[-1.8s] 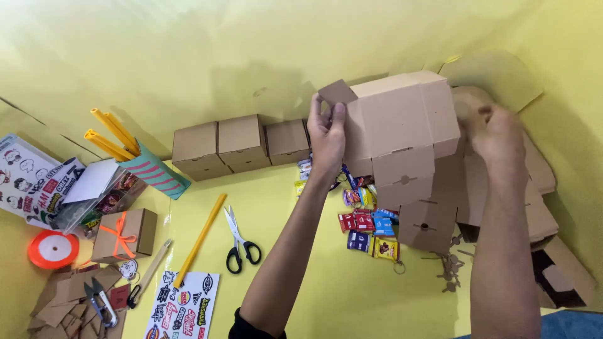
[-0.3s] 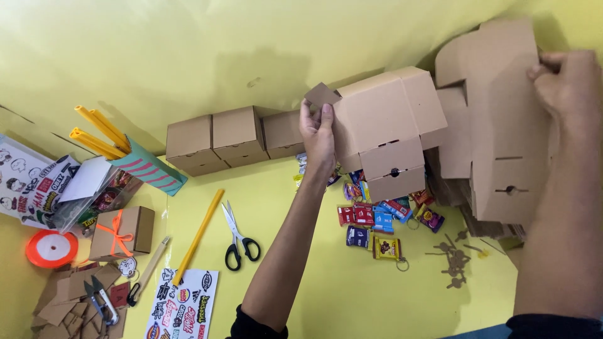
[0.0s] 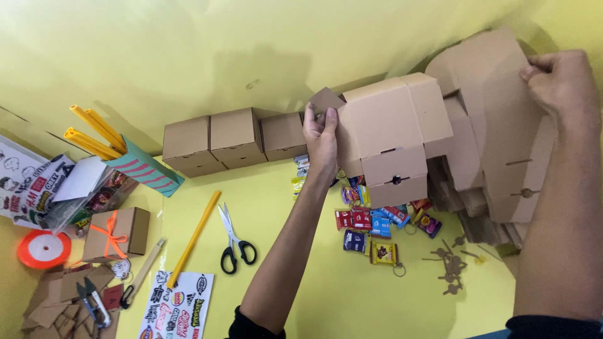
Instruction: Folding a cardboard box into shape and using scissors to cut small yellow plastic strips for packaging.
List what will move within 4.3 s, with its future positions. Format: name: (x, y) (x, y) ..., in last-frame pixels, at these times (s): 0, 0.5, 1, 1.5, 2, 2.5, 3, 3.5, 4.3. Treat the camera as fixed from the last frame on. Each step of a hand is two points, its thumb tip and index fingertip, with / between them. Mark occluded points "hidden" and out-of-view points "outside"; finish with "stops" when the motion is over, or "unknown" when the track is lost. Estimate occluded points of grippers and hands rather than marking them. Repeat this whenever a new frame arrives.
brown cardboard folding box: (386, 134) (395, 138) (397, 147) (363, 170) (270, 199) (261, 212) (261, 218) (277, 208) (265, 212)
flat die-cut cardboard sheet: (497, 122) (499, 138) (498, 140) (475, 135) stops
left hand: (331, 110)/(311, 102) (341, 109)/(334, 96) (343, 118)/(326, 104) (311, 138)/(293, 125) (241, 187)/(235, 177) (235, 200)/(216, 174) (191, 190)/(212, 193) (205, 212)/(229, 206) (205, 190)/(220, 176)
right hand: (522, 69)/(524, 61) (503, 96)/(502, 94) (500, 87)/(507, 81) (401, 119)/(396, 130) (290, 184)/(290, 158) (279, 195)/(286, 166) (288, 191)/(293, 167) (305, 183)/(311, 162) (301, 174)/(292, 168)

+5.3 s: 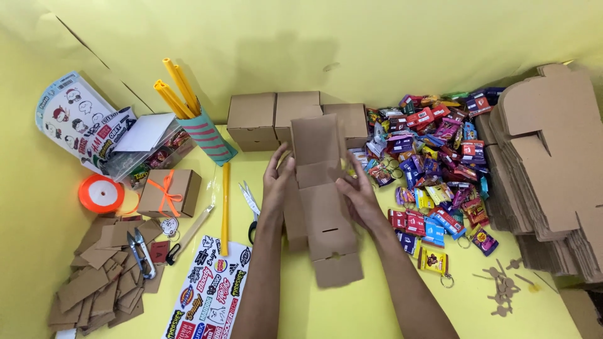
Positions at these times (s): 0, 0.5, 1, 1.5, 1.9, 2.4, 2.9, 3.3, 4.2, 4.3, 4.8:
brown cardboard folding box: (320, 193) (329, 173) (320, 161) (314, 160) (304, 161) (308, 159) (305, 153) (317, 153) (321, 155) (318, 155) (315, 153)
left hand: (292, 159)/(285, 144) (301, 169)/(289, 152) (293, 199)/(291, 151) (321, 195)/(282, 150) (257, 178)/(265, 177) (301, 188)/(276, 146) (304, 191)/(279, 146) (305, 189)/(292, 149) (303, 193)/(284, 148) (294, 191)/(277, 148) (289, 191)/(282, 157)
right hand: (334, 179)/(347, 152) (370, 171)/(355, 150) (350, 190)/(350, 152) (351, 195)/(342, 159) (339, 206)/(335, 162) (328, 193)/(334, 156) (322, 222)/(322, 172) (328, 197)/(347, 158) (377, 179)/(362, 157) (369, 201)/(358, 158) (339, 207)/(342, 160)

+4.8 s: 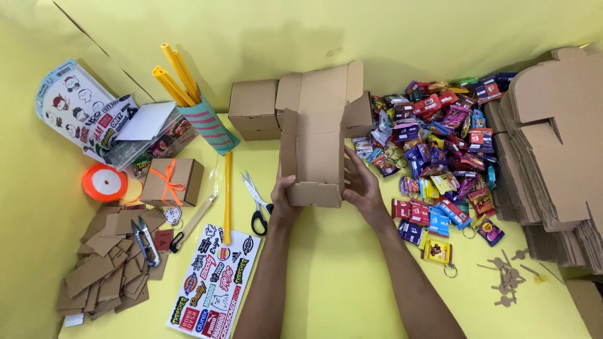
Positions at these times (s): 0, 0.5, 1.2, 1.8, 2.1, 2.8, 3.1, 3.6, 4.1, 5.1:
brown cardboard folding box: (318, 141) (323, 141) (314, 141) (325, 135) (326, 134) (329, 130) (332, 138) (335, 138) (322, 139) (332, 141)
left hand: (292, 180)/(285, 145) (300, 186)/(287, 152) (284, 182)/(292, 172) (307, 163)/(291, 132) (303, 155)/(294, 137) (319, 161)/(300, 142) (314, 169)/(300, 143) (326, 176)/(319, 155) (324, 170)/(313, 157) (331, 164)/(325, 167)
right hand: (342, 196)/(346, 148) (362, 188)/(352, 153) (347, 195)/(347, 177) (359, 163)/(375, 138) (357, 174)/(356, 137) (343, 166)/(357, 142) (339, 179)/(361, 147) (339, 179)/(351, 156) (341, 158)/(340, 159) (377, 154)/(356, 155)

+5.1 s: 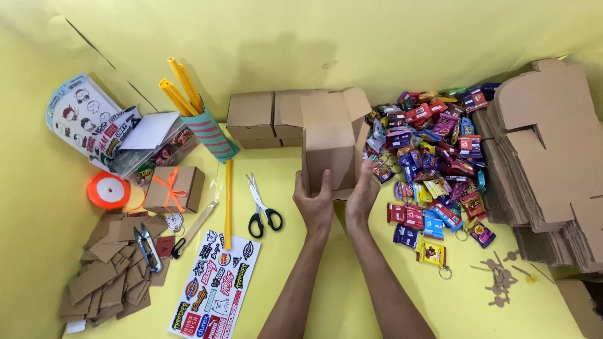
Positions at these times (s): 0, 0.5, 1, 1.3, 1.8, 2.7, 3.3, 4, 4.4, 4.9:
brown cardboard folding box: (331, 146) (338, 148) (332, 156) (334, 159) (334, 169) (327, 152) stops
long yellow plastic strip: (228, 204) (228, 204) (228, 204) (228, 204) (228, 204) (228, 204) (228, 204) (225, 170) (213, 198) (244, 149)
black-handled scissors: (259, 205) (259, 205) (259, 205) (259, 205) (259, 205) (259, 205) (259, 205) (254, 205) (261, 201) (299, 187)
left hand: (330, 167)/(324, 170) (308, 165)/(301, 151) (302, 164)/(299, 149) (307, 161)/(315, 149) (300, 165)/(308, 166) (305, 146)/(303, 137) (296, 157)/(285, 141) (232, 174)/(218, 171) (236, 171)/(233, 170) (247, 143)/(250, 136)
right hand: (372, 158)/(353, 160) (363, 154)/(374, 134) (355, 162)/(367, 141) (355, 163)/(345, 165) (355, 160)/(358, 171) (348, 148)/(350, 137) (357, 151)/(363, 138) (248, 221)/(276, 210) (266, 217)/(277, 206) (308, 201)/(315, 186)

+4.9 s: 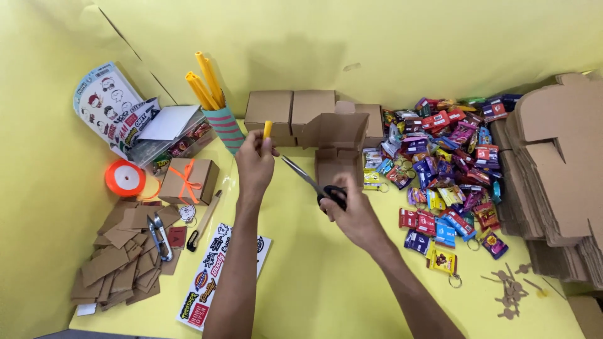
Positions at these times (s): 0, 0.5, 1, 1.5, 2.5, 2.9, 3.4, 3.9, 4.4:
long yellow plastic strip: (265, 146) (300, 161) (294, 173) (293, 177) (289, 183) stops
black-handled scissors: (317, 186) (349, 157) (344, 179) (345, 179) (344, 182) stops
left hand: (266, 140)/(269, 134) (313, 151)/(320, 151) (329, 156)/(334, 157) (331, 165)/(336, 169) (326, 169)/(328, 178) stops
right hand: (325, 201)/(332, 186) (347, 181)/(346, 157) (336, 190)/(338, 176) (344, 181)/(336, 196) (339, 180)/(345, 204) (335, 186)/(344, 204) (333, 190)/(339, 205) (333, 189)/(338, 202) (337, 189)/(346, 208)

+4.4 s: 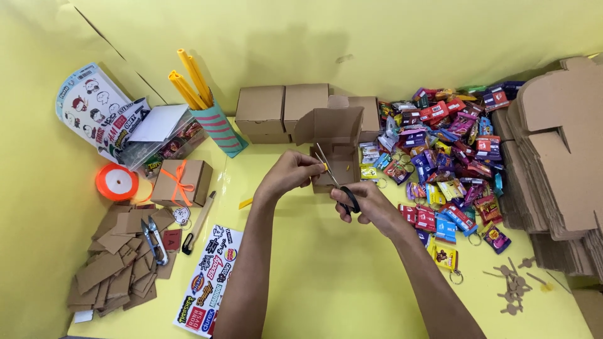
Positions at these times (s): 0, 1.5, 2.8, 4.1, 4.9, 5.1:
right hand: (330, 190)/(341, 209) (327, 199)/(331, 203) (331, 198)/(344, 211) (329, 204)/(332, 205) stops

